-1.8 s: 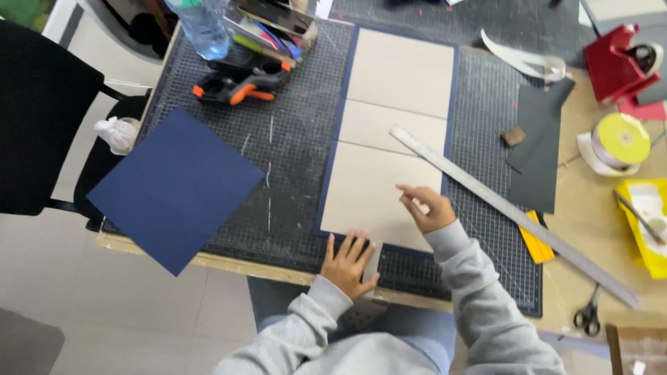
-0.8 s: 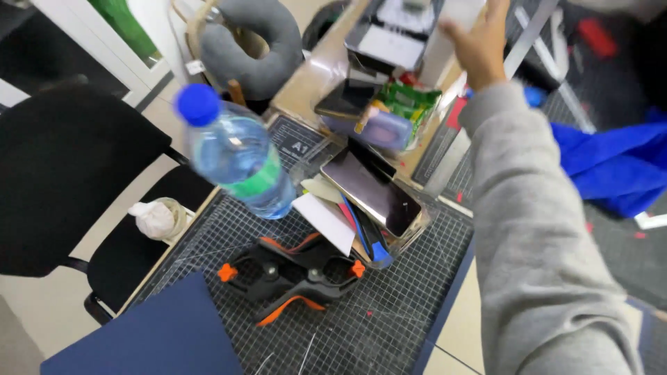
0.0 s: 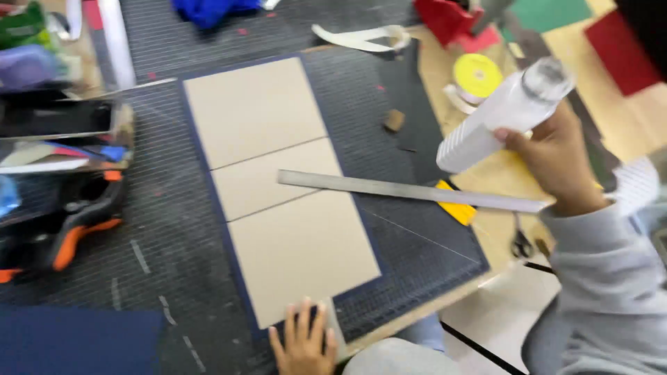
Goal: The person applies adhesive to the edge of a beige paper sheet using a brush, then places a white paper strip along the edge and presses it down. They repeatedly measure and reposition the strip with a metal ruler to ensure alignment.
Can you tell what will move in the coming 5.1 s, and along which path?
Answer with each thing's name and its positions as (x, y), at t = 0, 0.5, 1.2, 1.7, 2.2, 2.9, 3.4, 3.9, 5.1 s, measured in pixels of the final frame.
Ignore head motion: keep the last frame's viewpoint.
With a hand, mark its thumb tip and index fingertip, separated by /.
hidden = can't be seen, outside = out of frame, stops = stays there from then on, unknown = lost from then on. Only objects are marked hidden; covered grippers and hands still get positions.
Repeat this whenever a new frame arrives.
white plastic bottle: (502, 117) (540, 206) (541, 198) stops
wooden glue brush: hidden hidden hidden outside (640, 183) outside outside outside (662, 188)
white ribbon strip: (335, 327) (320, 347) (312, 332) (321, 340) (320, 340) (313, 334) (311, 325) stops
left hand: (331, 333)/(322, 309) (314, 341)/(310, 319) (308, 330)/(308, 313) (315, 335)/(312, 317) (314, 336)/(311, 318) (307, 334)/(306, 318) stops
right hand: (496, 135)/(515, 101) (519, 194)/(546, 187) (523, 171)/(533, 164) outside (601, 177)/(615, 179) (658, 175)/outside outside outside (626, 177)/(641, 176)

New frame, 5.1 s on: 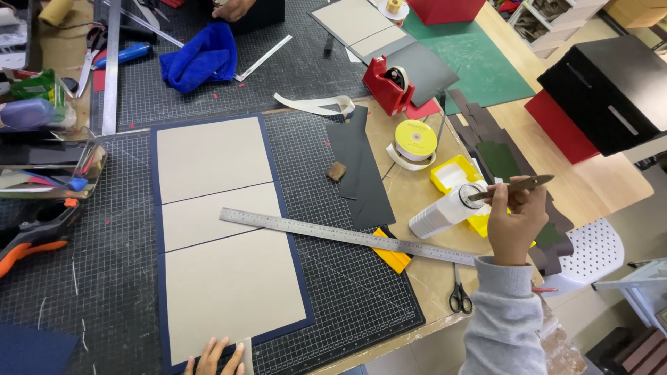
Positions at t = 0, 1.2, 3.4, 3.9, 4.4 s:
white plastic bottle: (446, 210) (446, 210) (394, 101) stops
wooden glue brush: (511, 187) (589, 219) (420, 75) (466, 193) (462, 216)
right hand: (502, 183)/(513, 181) (596, 214)/(602, 213) (384, 88)/(413, 85) (454, 202)/(465, 203) (463, 225)/(467, 228)

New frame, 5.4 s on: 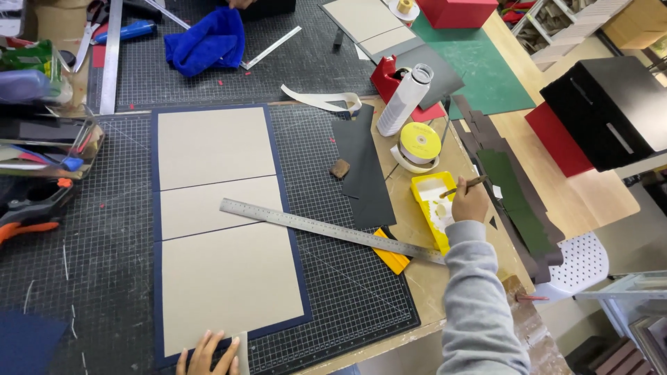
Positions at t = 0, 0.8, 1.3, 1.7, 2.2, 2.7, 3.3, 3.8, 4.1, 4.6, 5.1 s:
wooden glue brush: (464, 186) (464, 187) (472, 192) (470, 192) (480, 194) (286, 308) (257, 335) (253, 340) (254, 337) (247, 334) (254, 332)
white ribbon strip: (243, 353) (243, 348) (244, 351) (242, 355) (245, 367) (246, 362) (242, 365) (235, 367) (235, 368) (230, 374) (237, 367)
left hand: (235, 356)/(239, 339) (238, 356)/(239, 339) (238, 359)/(240, 338) (236, 358)/(239, 340) (236, 351)/(241, 340) (244, 340)/(242, 334) (238, 338)/(236, 334) stops
right hand: (461, 180)/(458, 187) (462, 182)/(461, 193) (467, 184)/(463, 197) (464, 186)/(463, 194) (468, 184)/(467, 189) (276, 304)/(273, 302) (248, 332)/(240, 328) (245, 342)/(237, 334) (246, 339)/(238, 330) (240, 334)/(232, 327) (241, 335)/(246, 333)

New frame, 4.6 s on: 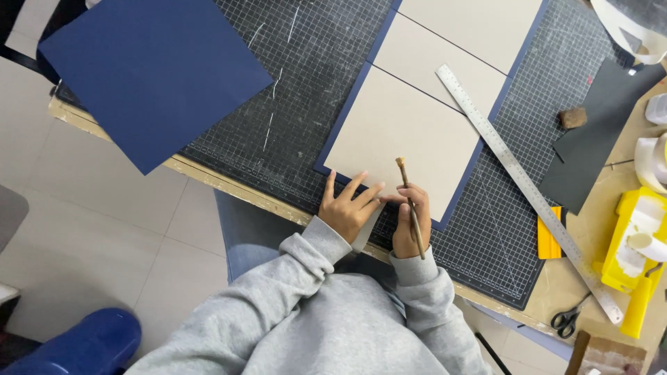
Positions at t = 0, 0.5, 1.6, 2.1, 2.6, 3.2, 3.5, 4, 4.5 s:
wooden glue brush: (412, 208) (403, 209) (414, 219) (418, 231) (409, 231) (404, 233) (401, 233) (405, 234) (411, 232)
right hand: (409, 204)/(399, 192) (388, 202)/(395, 204) (405, 209)/(402, 206) (408, 218)/(403, 217) (402, 220)/(395, 220) (397, 222)/(391, 223) (395, 223)/(389, 224) (399, 223)/(391, 224) (401, 223)/(395, 225)

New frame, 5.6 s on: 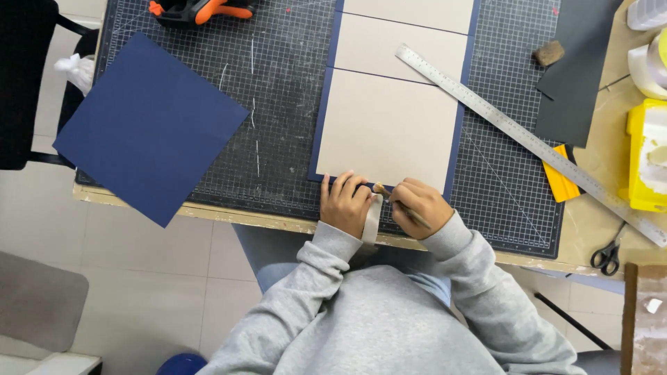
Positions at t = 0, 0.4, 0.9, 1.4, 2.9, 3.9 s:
wooden glue brush: (401, 206) (456, 195) (542, 215) (485, 268) (508, 193) (598, 166)
white ribbon strip: (372, 220) (371, 221) (372, 232) (415, 306) (418, 239) (443, 231)
left hand: (377, 194)/(367, 196) (375, 195)/(366, 196) (378, 218)/(373, 213) (423, 307)/(421, 315) (415, 282)/(421, 266) (352, 319)/(355, 297)
right hand: (396, 202)/(395, 207) (444, 185)/(437, 187) (543, 205)/(516, 216) (438, 299)/(417, 277) (445, 186)/(443, 198) (563, 142)/(566, 168)

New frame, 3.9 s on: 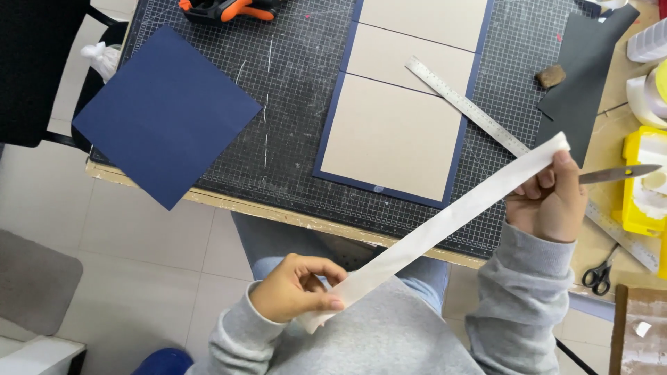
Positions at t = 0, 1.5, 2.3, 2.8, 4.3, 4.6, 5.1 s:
wooden glue brush: (589, 178) (605, 276) outside outside (398, 206) stops
white ribbon strip: (438, 229) (444, 250) (382, 265) (322, 251) (369, 212) stops
left hand: (344, 306)/(348, 287) (308, 220)/(315, 203) (408, 236)/(397, 245) (316, 246)/(310, 250) (364, 212)/(359, 213) stops
right hand: (557, 154)/(559, 179) (564, 287)/(534, 286) outside outside (382, 195)/(381, 193) stops

